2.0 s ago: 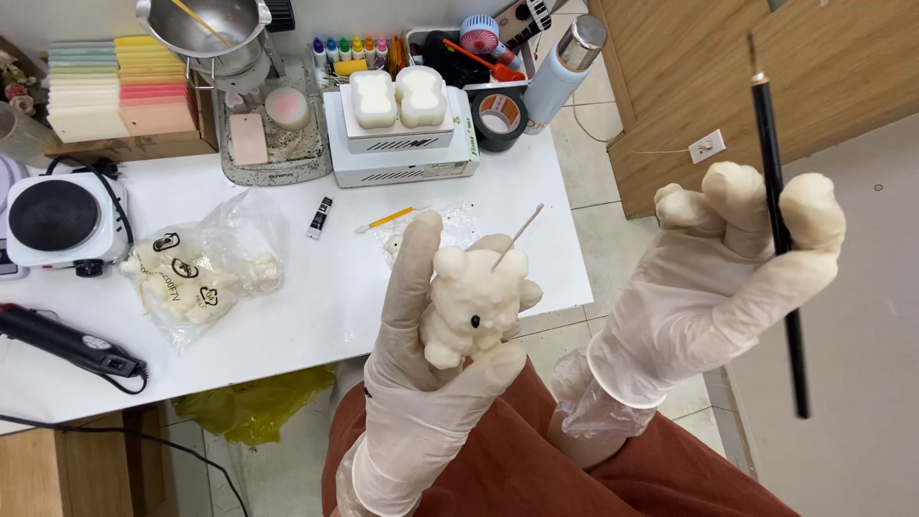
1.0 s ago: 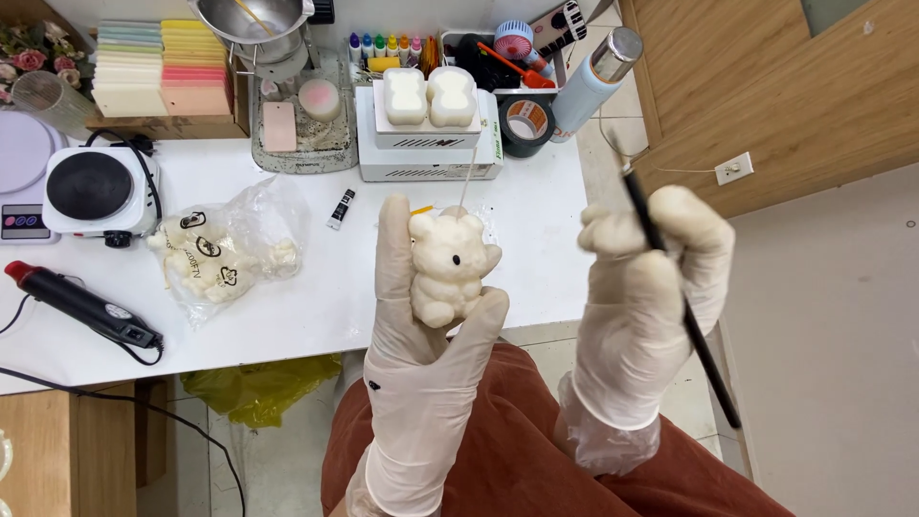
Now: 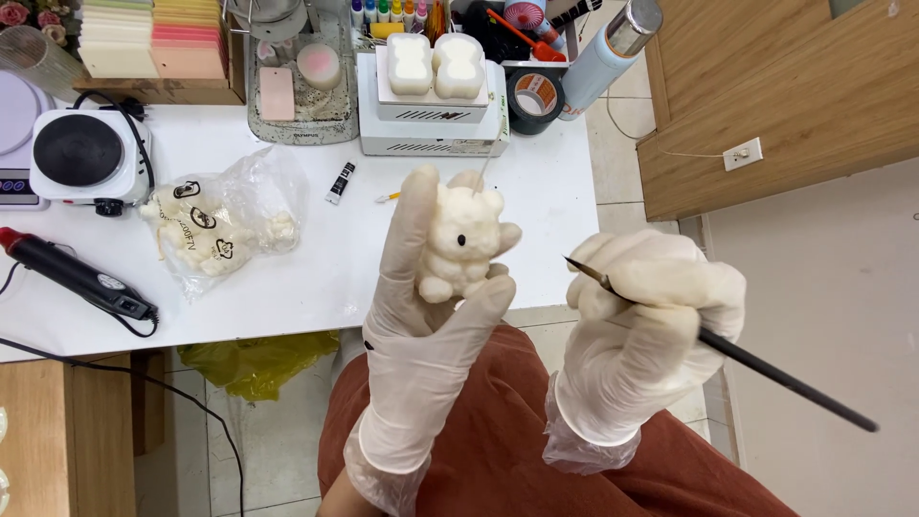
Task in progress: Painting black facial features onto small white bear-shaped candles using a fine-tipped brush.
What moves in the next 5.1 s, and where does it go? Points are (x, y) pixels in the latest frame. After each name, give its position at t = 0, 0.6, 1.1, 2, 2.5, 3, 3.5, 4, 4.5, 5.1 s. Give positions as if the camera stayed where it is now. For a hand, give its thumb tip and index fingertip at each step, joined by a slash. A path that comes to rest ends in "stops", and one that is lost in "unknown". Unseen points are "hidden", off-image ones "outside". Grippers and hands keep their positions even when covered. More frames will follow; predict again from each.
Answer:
white bear-shaped candle: (462, 243) (455, 246) (447, 232) (423, 201) (454, 195) (460, 196) (467, 196) (467, 195) (464, 196) (478, 287)
black fine-tipped paintbrush: (721, 345) (735, 365) (629, 234) (718, 332) (676, 386) (672, 376) (665, 341) (645, 345) (641, 340) (737, 323)
left hand: (511, 291)/(420, 177) (513, 299)/(399, 167) (493, 282)/(402, 161) (472, 234)/(396, 118) (465, 222)/(423, 143) (452, 201)/(445, 150) (468, 209)/(445, 146) (478, 219)/(438, 143) (415, 178)/(454, 148) (542, 342)/(448, 181)
right hand: (651, 267)/(638, 268) (705, 324)/(683, 300) (608, 195)/(570, 170) (627, 256)/(609, 240) (522, 339)/(495, 312) (528, 343)/(493, 321) (551, 341)/(499, 322) (541, 335)/(519, 303) (526, 327)/(508, 304) (659, 284)/(625, 286)

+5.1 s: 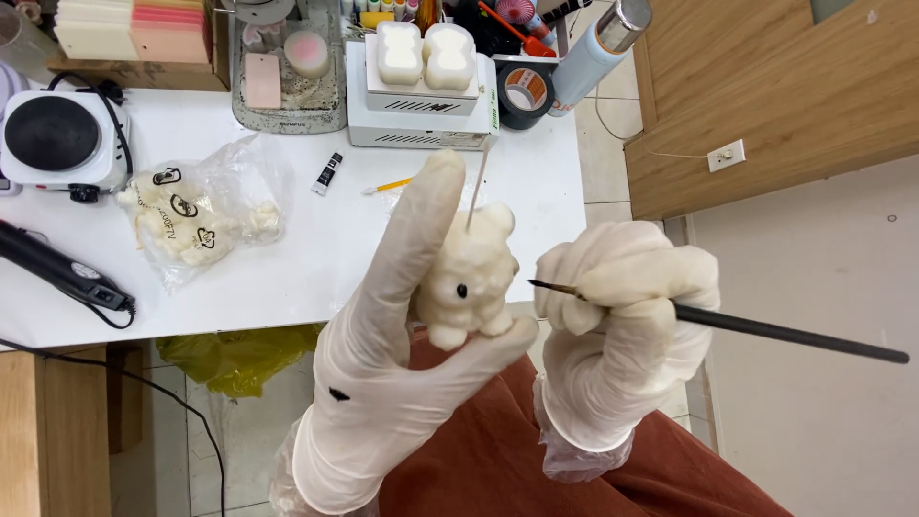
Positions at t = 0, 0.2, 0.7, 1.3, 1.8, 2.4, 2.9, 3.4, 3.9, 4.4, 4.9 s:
white bear-shaped candle: (468, 281) (476, 285) (480, 289) (478, 268) (474, 266) (477, 266) (473, 264) (479, 265) (486, 264) (483, 264) (470, 261)
black fine-tipped paintbrush: (718, 319) (729, 336) (739, 377) (756, 351) (739, 345) (735, 331) (736, 326) (759, 315) (771, 318) (771, 316) (772, 346)
left hand: (531, 337)/(440, 177) (542, 347)/(434, 174) (541, 342)/(425, 173) (536, 334)/(422, 164) (535, 322)/(417, 165) (539, 326)/(416, 180) (536, 319)/(415, 163) (540, 326)/(418, 162) (549, 322)/(427, 157) (543, 324)/(423, 161) (526, 297)/(395, 172)
right hand: (643, 280)/(611, 283) (673, 315)/(613, 298) (690, 365)/(625, 314) (658, 303)/(599, 283) (640, 318)/(573, 291) (651, 307)/(587, 288) (642, 304)/(575, 286) (651, 299)/(582, 287) (656, 292)/(588, 289) (655, 293)/(587, 286) (672, 310)/(600, 286)

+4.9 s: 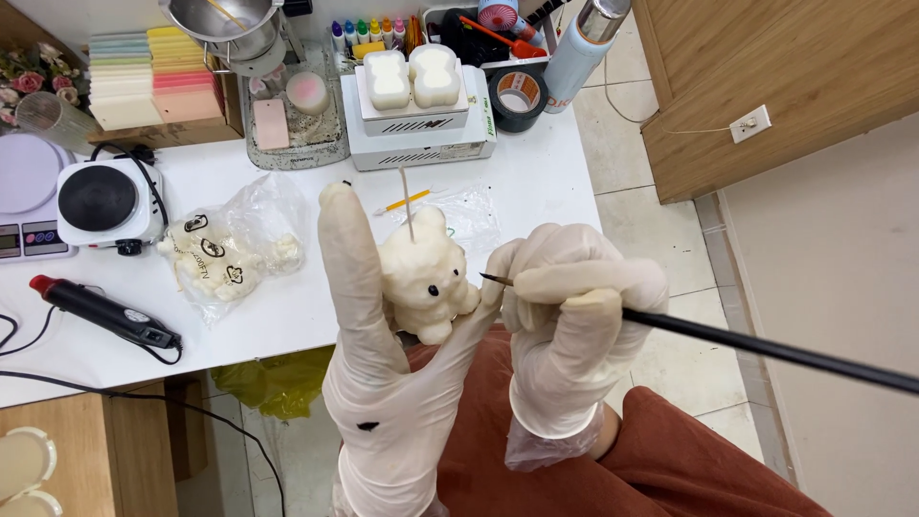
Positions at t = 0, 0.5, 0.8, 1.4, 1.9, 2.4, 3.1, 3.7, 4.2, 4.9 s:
black fine-tipped paintbrush: (704, 332) (678, 354) (675, 337) (690, 341) (682, 355) (635, 383) (635, 375) (646, 356) (645, 360) (647, 340)
left hand: (495, 304)/(336, 209) (478, 307)/(329, 215) (477, 311)/(334, 221) (512, 305)/(343, 182) (506, 321)/(372, 173) (476, 303)/(340, 209) (472, 307)/(341, 203) (483, 310)/(339, 199) (486, 311)/(339, 218) (489, 312)/(339, 223)
right hand: (602, 306)/(548, 288) (580, 327)/(523, 291) (582, 318)/(532, 290) (604, 284)/(565, 262) (633, 313)/(590, 281) (546, 336)/(510, 295) (551, 331)/(523, 285) (570, 322)/(536, 285) (558, 322)/(525, 286) (573, 312)/(538, 285)

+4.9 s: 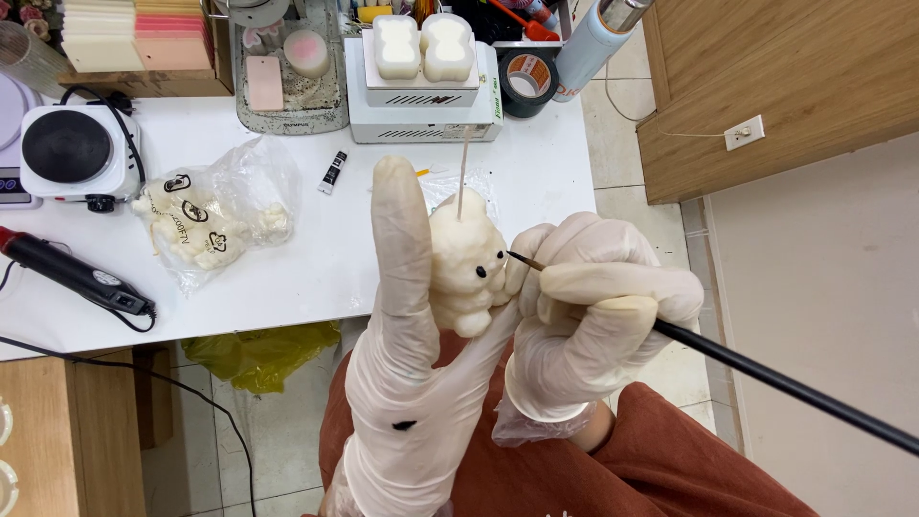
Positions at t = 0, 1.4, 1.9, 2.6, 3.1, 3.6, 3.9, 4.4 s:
white bear-shaped candle: (468, 264) (466, 256) (470, 257) (470, 258) (472, 253) (444, 190) (429, 193) (441, 197)
black fine-tipped paintbrush: (715, 352) (701, 306) (702, 307) (700, 306) (749, 347) (773, 320) (782, 324) (790, 323)
left hand: (517, 305)/(381, 197) (524, 314)/(408, 167) (532, 316)/(412, 164) (532, 319)/(416, 148) (526, 308)/(418, 170) (504, 244)/(382, 77) (487, 241)/(356, 79) (494, 243)/(379, 86)
right hand: (637, 316)/(586, 282) (625, 275)/(568, 265) (630, 291)/(570, 269) (633, 281)/(581, 269) (701, 307)/(635, 270) (698, 249)/(637, 248) (699, 246)/(637, 246) (702, 243)/(642, 243)

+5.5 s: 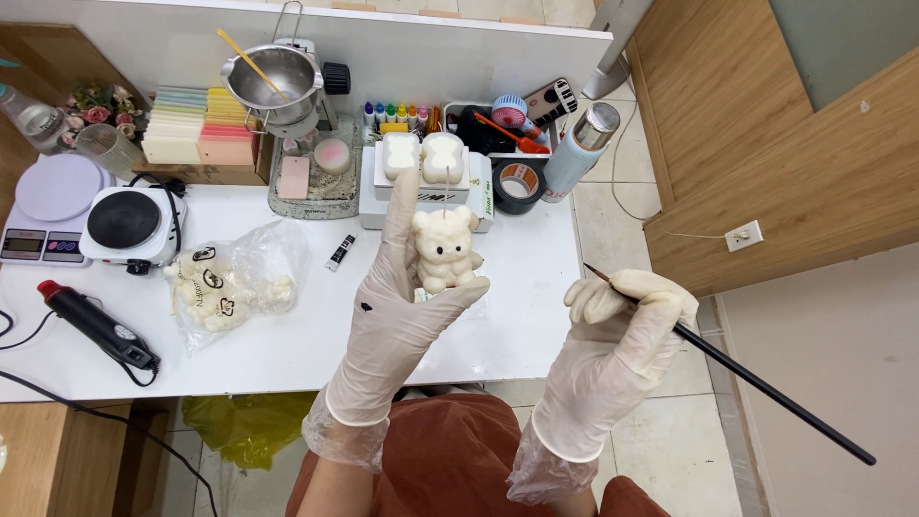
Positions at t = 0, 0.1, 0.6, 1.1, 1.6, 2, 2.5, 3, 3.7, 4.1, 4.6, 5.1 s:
white bear-shaped candle: (445, 250) (447, 250) (428, 245) (430, 270) (444, 315) (430, 302) (435, 297) (435, 298) (436, 300) (437, 300) (438, 300) (432, 287)
black fine-tipped paintbrush: (729, 363) (733, 361) (728, 355) (712, 353) (648, 367) (622, 341) (617, 324) (613, 328) (609, 327) (606, 329) (610, 325) (613, 350)
left hand: (485, 289)/(410, 174) (485, 289)/(410, 172) (471, 282)/(391, 172) (472, 309)/(381, 187) (492, 366)/(394, 231) (477, 348)/(382, 216) (487, 352)/(393, 214) (485, 349)/(395, 219) (489, 346)/(396, 214) (486, 348)/(394, 226) (487, 346)/(398, 217) (465, 312)/(370, 234)
right hand: (662, 295)/(626, 290) (666, 293)/(625, 292) (660, 286)/(628, 282) (645, 299)/(591, 300) (602, 364)/(529, 359) (578, 334)/(526, 326) (574, 316)/(517, 320) (565, 312)/(525, 314) (570, 325)/(522, 323) (561, 326)/(501, 347) (573, 323)/(522, 328) (550, 302)/(520, 303)

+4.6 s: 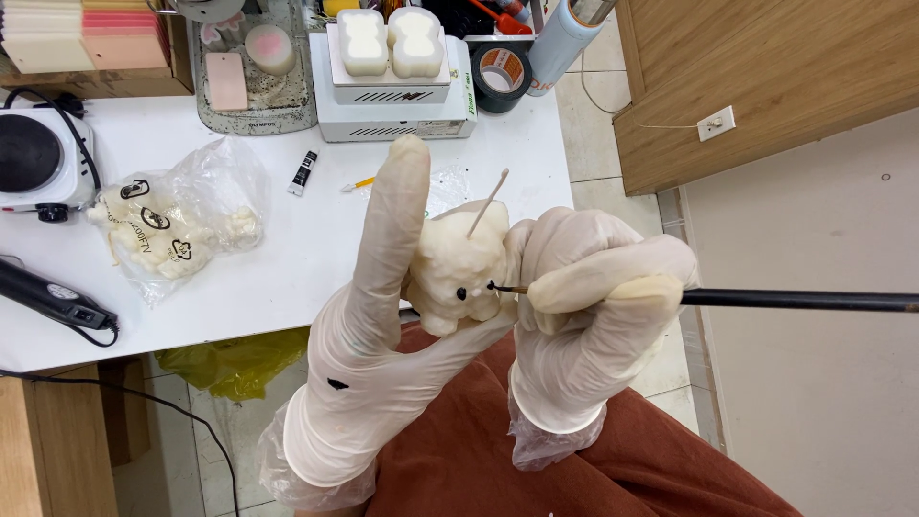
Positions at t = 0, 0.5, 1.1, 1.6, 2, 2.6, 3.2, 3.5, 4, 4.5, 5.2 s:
white bear-shaped candle: (458, 270) (445, 250) (450, 246) (453, 245) (451, 246) (454, 248) (455, 247) (449, 248) (470, 269) stops
black fine-tipped paintbrush: (712, 297) (711, 327) (698, 336) (695, 331) (691, 325) (694, 324) (698, 323) (712, 282) (746, 270) (731, 291) (708, 287)
left hand: (515, 315)/(400, 158) (481, 272)/(356, 186) (467, 274)/(367, 171) (469, 268)/(359, 172) (472, 272)/(355, 168) (458, 276)/(370, 181) (461, 275)/(371, 179) (493, 280)/(364, 152) (531, 337)/(420, 158) (535, 328)/(419, 155) (535, 321)/(403, 161)
right hand: (666, 300)/(572, 297) (621, 267)/(565, 263) (635, 299)/(553, 266) (630, 293)/(546, 263) (612, 273)/(543, 266) (603, 264)/(543, 271) (610, 265)/(554, 261) (654, 271)/(566, 272) (707, 264)/(603, 281) (670, 269)/(578, 269) (638, 270)/(557, 265)

